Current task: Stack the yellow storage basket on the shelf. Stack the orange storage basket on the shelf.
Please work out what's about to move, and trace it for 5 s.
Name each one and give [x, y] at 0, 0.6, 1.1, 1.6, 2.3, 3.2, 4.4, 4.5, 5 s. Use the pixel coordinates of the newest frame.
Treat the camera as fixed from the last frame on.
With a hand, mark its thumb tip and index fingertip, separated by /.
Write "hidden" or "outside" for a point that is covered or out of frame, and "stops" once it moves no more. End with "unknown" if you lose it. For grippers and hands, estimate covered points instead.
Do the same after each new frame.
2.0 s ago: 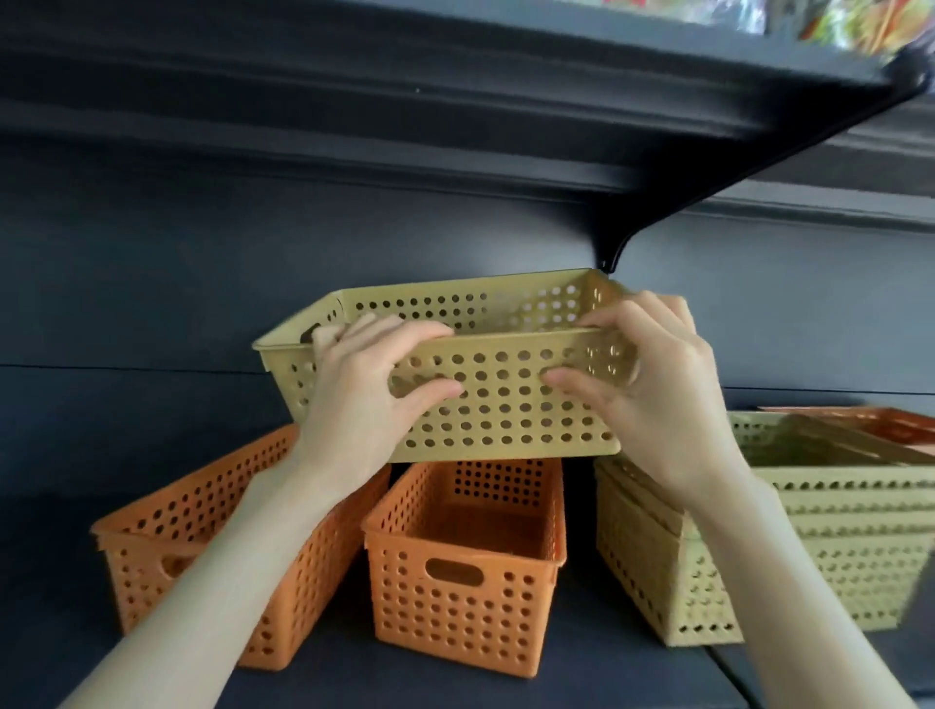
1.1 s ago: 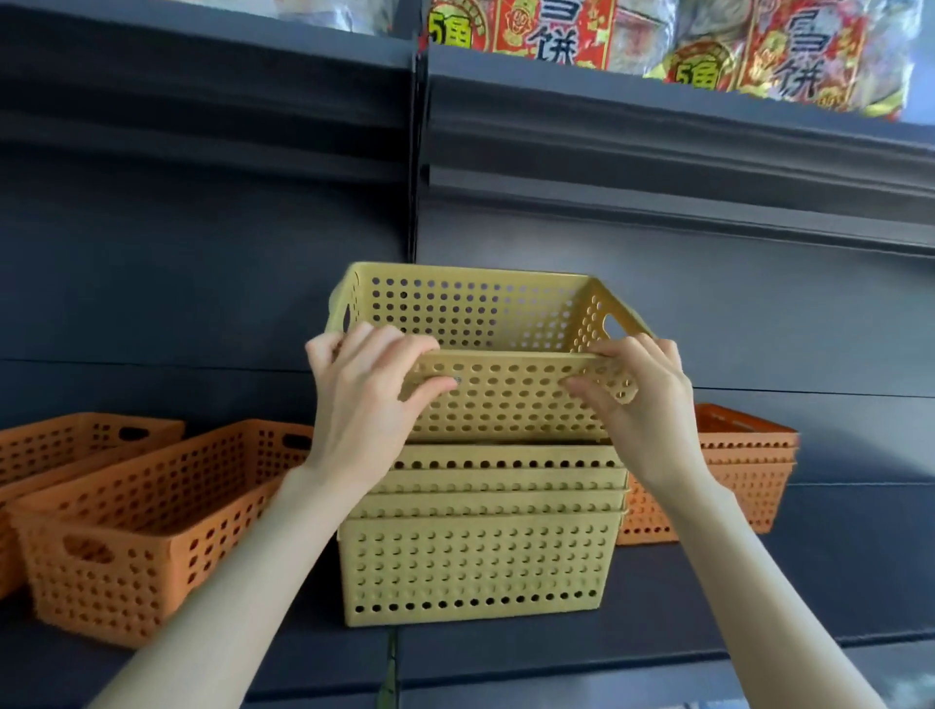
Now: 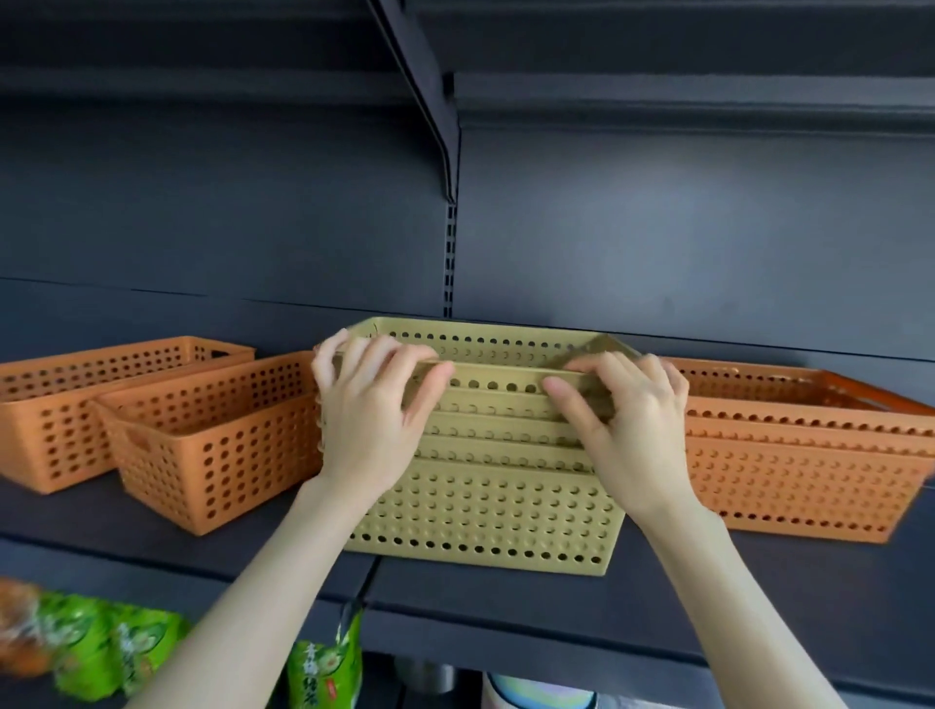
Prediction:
yellow perforated basket: [489, 373] [486, 361] [479, 351] stops
orange perforated basket: [219, 439] [219, 439] [219, 439] [223, 434] [197, 427] [111, 315] [140, 366] [139, 367] [158, 353]
orange perforated basket: [88, 405] [88, 405] [88, 405] [88, 405] [30, 391] [32, 397] [133, 413] [132, 413] [155, 399]
left hand: [450, 357]/[431, 357] [441, 369]/[430, 338] [266, 398]/[266, 379] [127, 428]/[117, 444] outside/[1, 361] outside outside/[1, 327] outside outside
right hand: [547, 374]/[561, 373] [544, 375]/[560, 363] [380, 369]/[389, 353] [195, 423]/[223, 403] [143, 407]/[174, 397] outside/[27, 285] [99, 346]/[148, 357] [95, 344]/[145, 355] [92, 336]/[122, 324]

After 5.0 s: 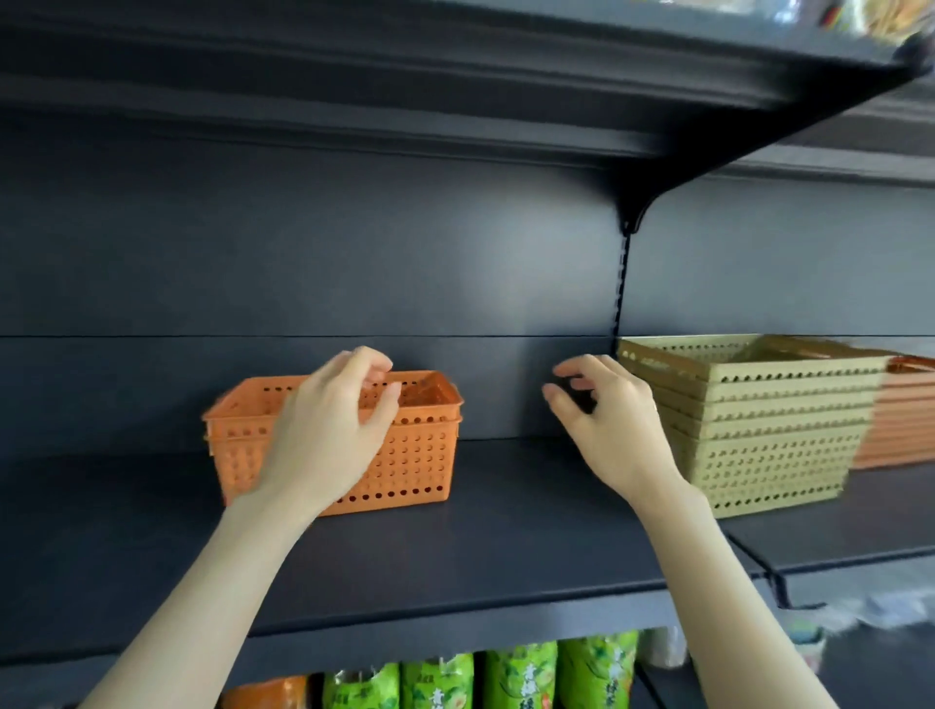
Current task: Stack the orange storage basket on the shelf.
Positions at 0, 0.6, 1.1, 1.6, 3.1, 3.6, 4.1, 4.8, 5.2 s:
stack of orange baskets: [898, 412] [898, 412] [898, 412] [891, 406] outside outside [749, 587] [391, 319] [351, 320]
left hand: [395, 381]/[391, 370] outside outside [907, 369]/[833, 370] outside outside outside [373, 311]/[275, 253] [281, 300]/[223, 259]
right hand: [547, 385]/[552, 370] outside outside outside outside outside outside [507, 321]/[548, 267] [419, 318]/[470, 276]

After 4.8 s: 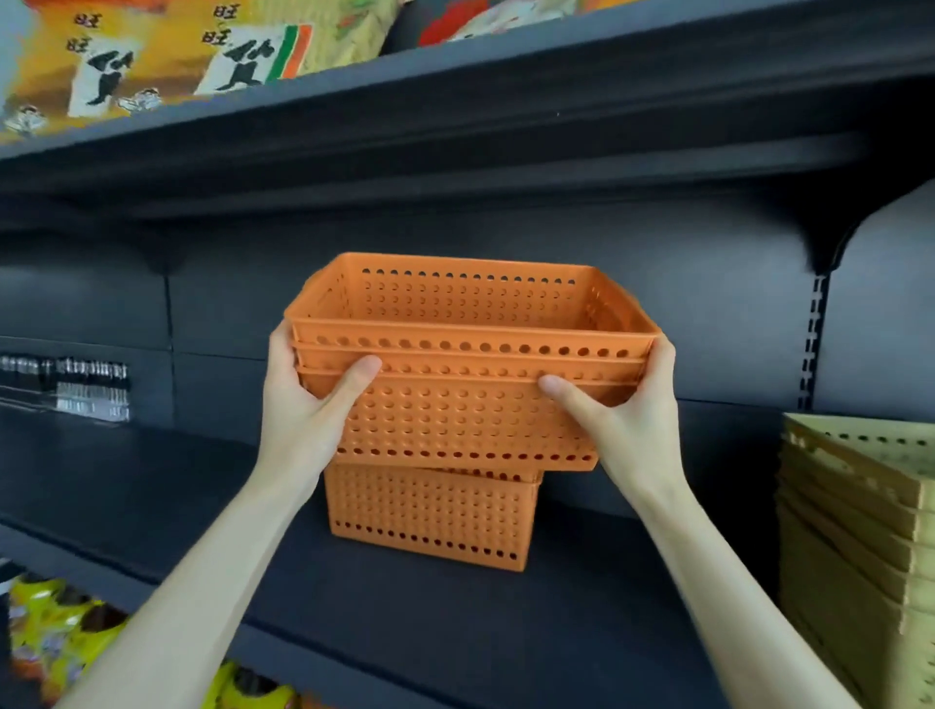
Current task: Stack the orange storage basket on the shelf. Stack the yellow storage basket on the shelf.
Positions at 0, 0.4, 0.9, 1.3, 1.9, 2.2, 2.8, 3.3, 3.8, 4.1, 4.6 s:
yellow perforated basket: [874, 453] [874, 453] [874, 453] [874, 453] [874, 453] [874, 453] [874, 453] [874, 453] [888, 473] [858, 471] [884, 464]
stack of yellow baskets: [865, 585] [865, 585] [865, 585] [865, 585] [865, 585] [865, 585] [865, 585] [865, 585] outside outside outside
orange perforated basket: [475, 474] [475, 474] [475, 474] [451, 470] [458, 464] [460, 451] stops
orange perforated basket: [434, 515] [434, 515] [434, 515] [444, 514] [451, 511] [456, 495] stops
stack of orange baskets: [467, 365] [449, 363] [456, 412] [459, 418] [462, 414] [464, 406] stops
left hand: [377, 357]/[322, 305] [358, 343]/[330, 308] [354, 394]/[339, 373] [348, 392]/[347, 384] [350, 401]/[343, 414] [362, 419]/[357, 410] outside outside/[885, 509] outside/[904, 499] outside/[882, 499] outside
right hand: [542, 377]/[621, 317] [478, 367]/[548, 325] [447, 426]/[515, 376] [456, 428]/[510, 381] [459, 423]/[526, 380] [511, 436]/[548, 402] outside outside outside outside outside

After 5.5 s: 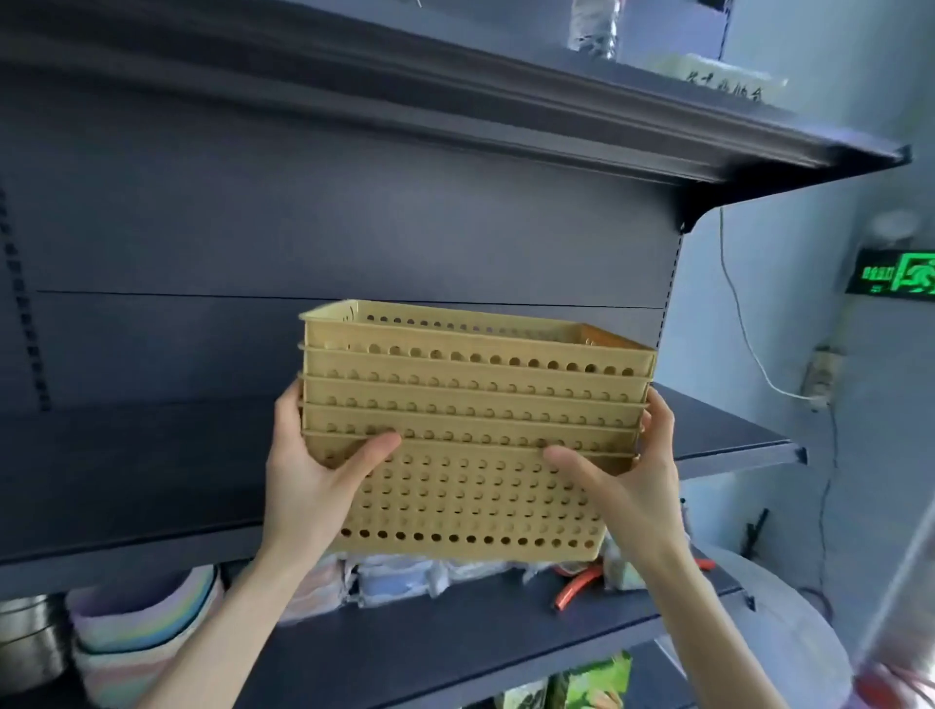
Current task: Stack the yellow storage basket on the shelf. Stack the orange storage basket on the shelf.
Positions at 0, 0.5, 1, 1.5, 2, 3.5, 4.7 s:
yellow perforated basket: [479, 345] [618, 313] [642, 310] [644, 316] [636, 316] [648, 313] [648, 313]
stack of yellow baskets: [475, 460] [614, 390] [643, 368] [653, 367] [647, 363] [657, 359] [657, 359]
left hand: [401, 442]/[328, 369] [584, 370]/[533, 325] [638, 350]/[594, 325] [654, 354]/[617, 336] [640, 350]/[609, 335] [553, 449]/[509, 439] outside
right hand: [538, 455]/[622, 377] [683, 377]/[734, 331] [698, 355]/[723, 322] [700, 354]/[717, 325] [691, 352]/[703, 326] [583, 418]/[570, 392] outside

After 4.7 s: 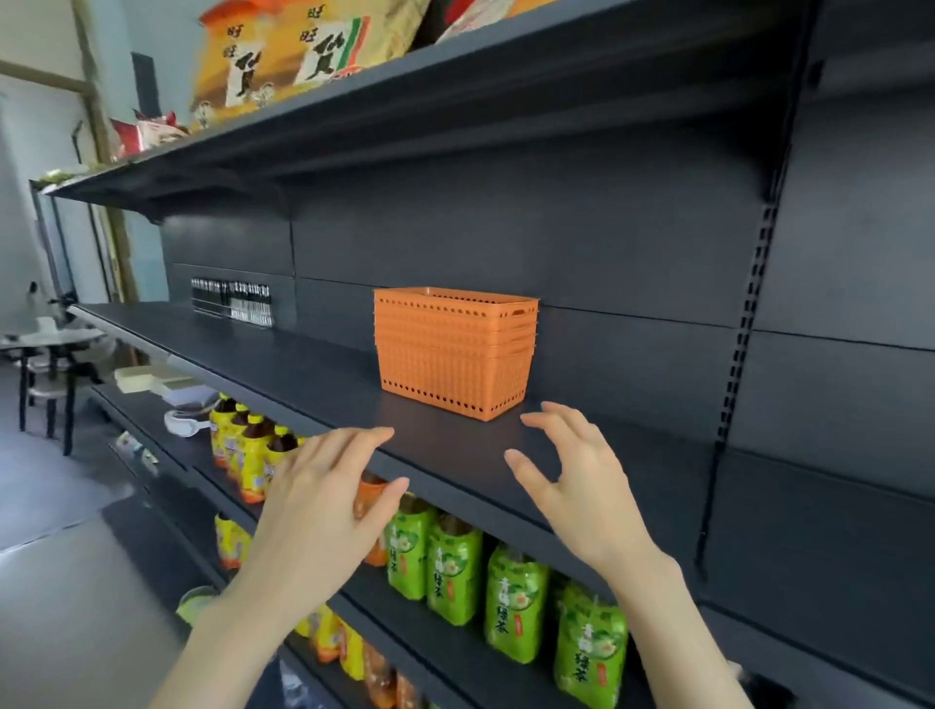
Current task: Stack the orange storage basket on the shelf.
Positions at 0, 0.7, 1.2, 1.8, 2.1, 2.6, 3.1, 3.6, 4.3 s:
orange perforated basket: [453, 351] [453, 351] [467, 357] [459, 349] [464, 336] [624, 449] outside hidden hidden
orange perforated basket: [453, 383] [453, 383] [460, 391] [451, 385] [455, 377] [604, 523] outside hidden hidden
stack of orange baskets: [454, 316] [454, 316] [472, 324] [465, 313] [471, 295] [641, 376] outside hidden hidden
left hand: [402, 479]/[389, 437] [374, 348]/[363, 321] [401, 327]/[391, 313] [386, 319]/[378, 301] [380, 306]/[380, 286] [507, 395]/[502, 346] outside/[924, 418] unknown
right hand: [510, 445]/[519, 407] [446, 352]/[472, 330] [450, 335]/[491, 319] [439, 336]/[482, 312] [439, 322]/[489, 289] [633, 452]/[772, 398] unknown

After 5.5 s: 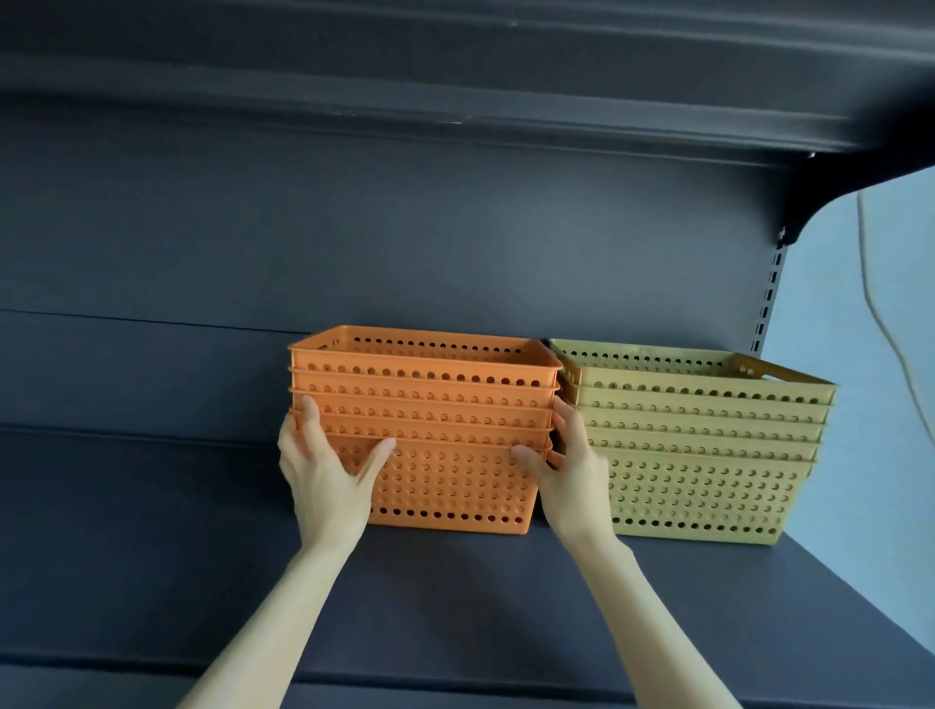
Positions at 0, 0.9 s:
left hand: [393, 439]/[307, 392] [525, 424]/[493, 344]
right hand: [515, 448]/[547, 394] [579, 418]/[616, 352]

